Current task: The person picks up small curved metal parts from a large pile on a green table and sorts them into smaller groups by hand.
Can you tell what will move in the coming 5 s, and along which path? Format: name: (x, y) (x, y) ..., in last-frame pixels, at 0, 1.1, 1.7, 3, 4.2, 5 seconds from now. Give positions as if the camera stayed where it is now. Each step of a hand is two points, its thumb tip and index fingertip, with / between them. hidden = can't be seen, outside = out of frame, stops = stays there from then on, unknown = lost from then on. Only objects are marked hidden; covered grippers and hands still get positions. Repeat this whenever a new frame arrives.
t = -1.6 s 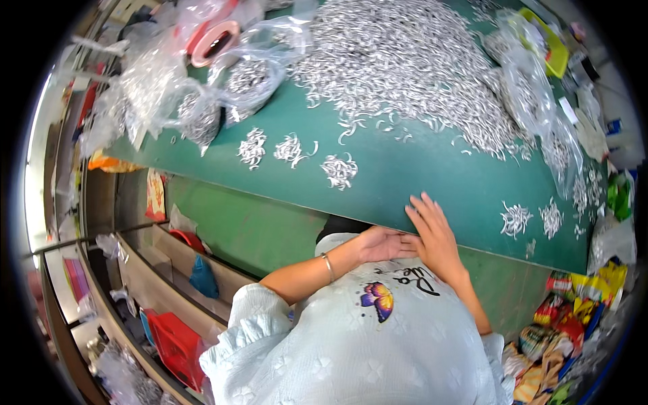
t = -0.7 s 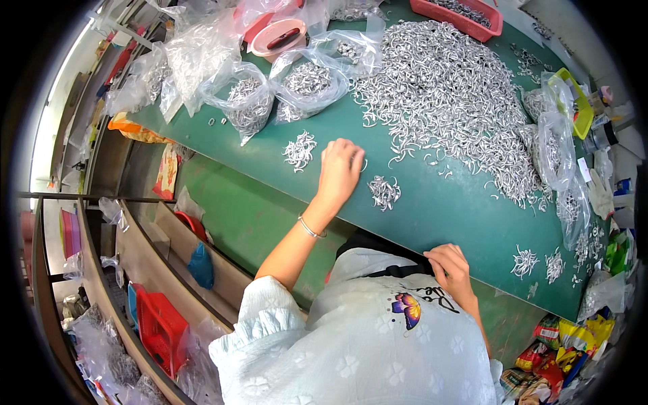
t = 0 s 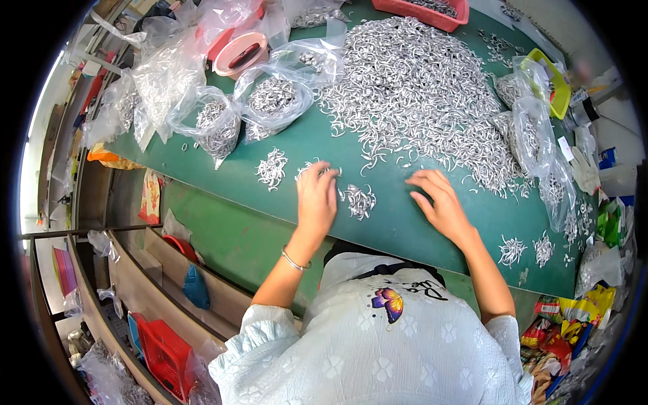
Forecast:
handful of curved metal parts: hidden (430, 176) (420, 182) (430, 198) (497, 160) hidden
left hand: (332, 183)/(335, 172) (376, 215)/(380, 202) (389, 205)/(396, 176) (425, 199)/(423, 171) (425, 200)/(430, 189) (462, 205)/(464, 203)
right hand: (414, 196)/(411, 183) (423, 184)/(424, 169) (401, 214)/(424, 163) (421, 204)/(430, 181) (501, 164)/(498, 147) (472, 211)/(474, 205)

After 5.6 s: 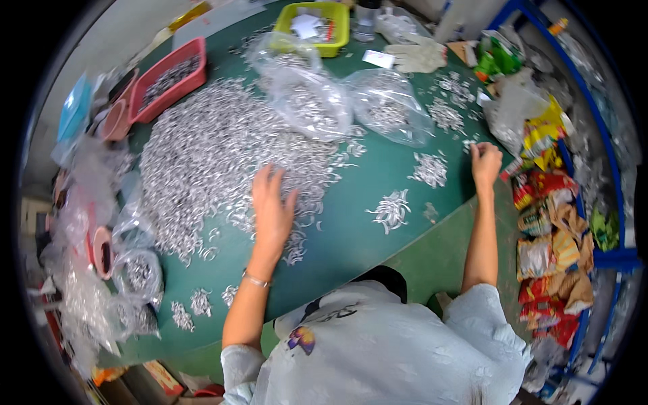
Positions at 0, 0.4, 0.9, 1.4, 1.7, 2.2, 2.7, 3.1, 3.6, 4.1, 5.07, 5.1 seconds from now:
left hand: (294, 192)/(283, 170) (306, 200)/(300, 173) (273, 236)/(271, 222) (242, 209)/(234, 209) (257, 212)/(254, 208) (246, 213)/(242, 208) (184, 212)/(182, 212) (183, 223)/(181, 210) (183, 226)/(180, 209) (182, 221)/(179, 212) (177, 214)/(174, 214) (176, 214)/(173, 213)
right hand: (472, 145)/(477, 148) (316, 204)/(306, 175) (307, 233)/(287, 197) (308, 223)/(294, 203) (301, 220)/(289, 201) (385, 178)/(381, 177) (439, 169)/(436, 166) (434, 170)/(431, 168) (425, 177)/(422, 173) (353, 178)/(348, 173) (335, 175)/(336, 173) (336, 175)/(337, 174)

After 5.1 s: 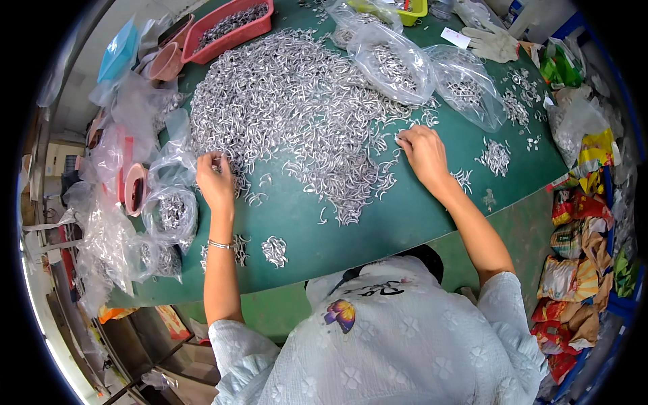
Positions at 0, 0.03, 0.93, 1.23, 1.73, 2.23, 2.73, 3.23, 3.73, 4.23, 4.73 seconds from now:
clump of curved metal parts: hidden hidden hidden hidden hidden hidden hidden hidden (324, 176) (307, 152) hidden
left hand: (224, 157)/(221, 157) (224, 156)/(221, 155) (373, 182)/(374, 170) (365, 164)/(362, 137) (376, 178)/(372, 147) (352, 182)/(360, 162) (313, 193)/(324, 173) (317, 200)/(325, 171) (323, 197)/(333, 173) (309, 159)/(306, 139) (276, 134)/(272, 109)
right hand: (401, 142)/(402, 140) (401, 142)/(402, 141) (385, 168)/(370, 169) (483, 149)/(471, 143) (534, 146)/(531, 137) (354, 139)/(350, 106) (372, 189)/(356, 162) (375, 175)/(368, 165) (361, 150)/(355, 134) (366, 134)/(365, 123) (342, 151)/(342, 141)

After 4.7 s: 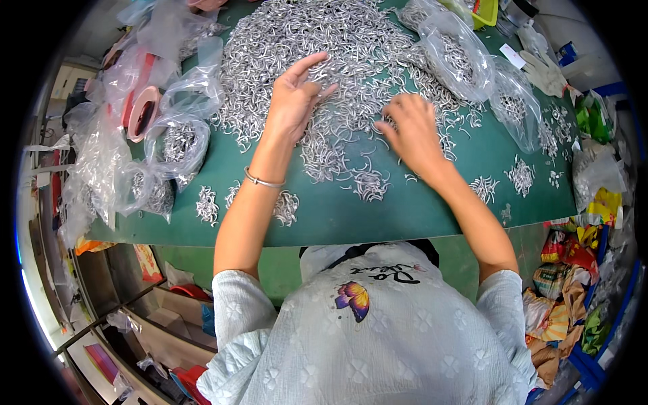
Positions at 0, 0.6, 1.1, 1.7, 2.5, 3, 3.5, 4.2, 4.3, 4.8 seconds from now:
small heap of curved metal parts: (370, 184) (370, 184) (364, 146) (360, 137) stops
left hand: (324, 83)/(325, 57) (323, 135)/(321, 102) (354, 157)/(363, 144) (343, 171)/(350, 156) (366, 218)/(365, 203) (365, 220)/(364, 203) (368, 216)/(370, 200) (354, 208)/(359, 196) (355, 209)/(360, 195) (364, 220)/(370, 211)
right hand: (383, 122)/(386, 112) (408, 137)/(414, 114) (419, 134)/(418, 124) (399, 167)/(403, 158) (381, 190)/(381, 182) (393, 200)/(393, 190) (396, 208)/(401, 205) (385, 205)/(388, 203) (396, 200)/(399, 199) (374, 204)/(375, 200)

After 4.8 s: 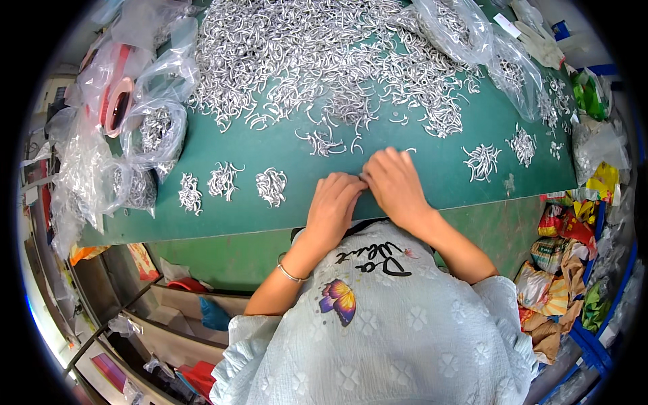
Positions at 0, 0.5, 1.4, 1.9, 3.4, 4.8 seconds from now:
left hand: (358, 196)/(364, 185) (359, 205)/(364, 195) (358, 205)/(366, 193) (356, 202)/(362, 193) (362, 202)/(365, 189) (333, 202)/(323, 178)
right hand: (368, 177)/(369, 173) (366, 169)/(368, 167) (402, 103)/(405, 91) (319, 133)/(314, 122) (364, 137)/(367, 131) (348, 203)/(340, 181)

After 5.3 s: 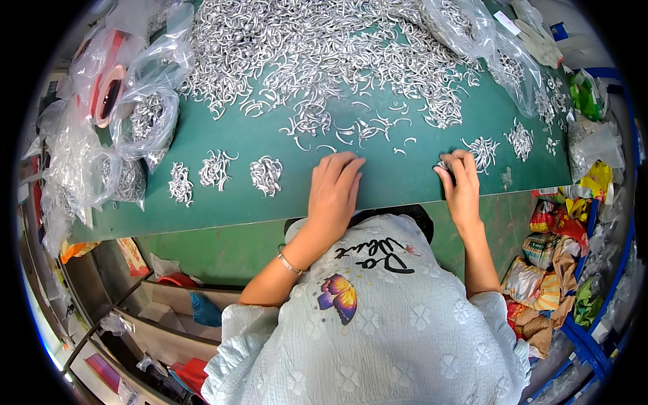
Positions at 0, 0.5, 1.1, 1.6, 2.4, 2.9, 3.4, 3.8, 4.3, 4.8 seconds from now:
few short metal pieces: (442, 165) hidden hidden hidden hidden (409, 177) stops
left hand: (356, 177)/(362, 159) (381, 167)/(382, 159) (375, 183)/(380, 169) (353, 186)/(355, 173) (346, 197)/(339, 171) (348, 195)/(346, 180) (345, 194)/(346, 178) (348, 193)/(350, 178) stops
right hand: (436, 169)/(444, 157) (400, 163)/(399, 153) (404, 183)/(407, 170) (367, 144)/(370, 118) (358, 153)/(357, 146) (394, 160)/(398, 155) (374, 122)/(377, 118) (380, 125)/(382, 122) (413, 143)/(412, 136) (393, 131)/(394, 129)

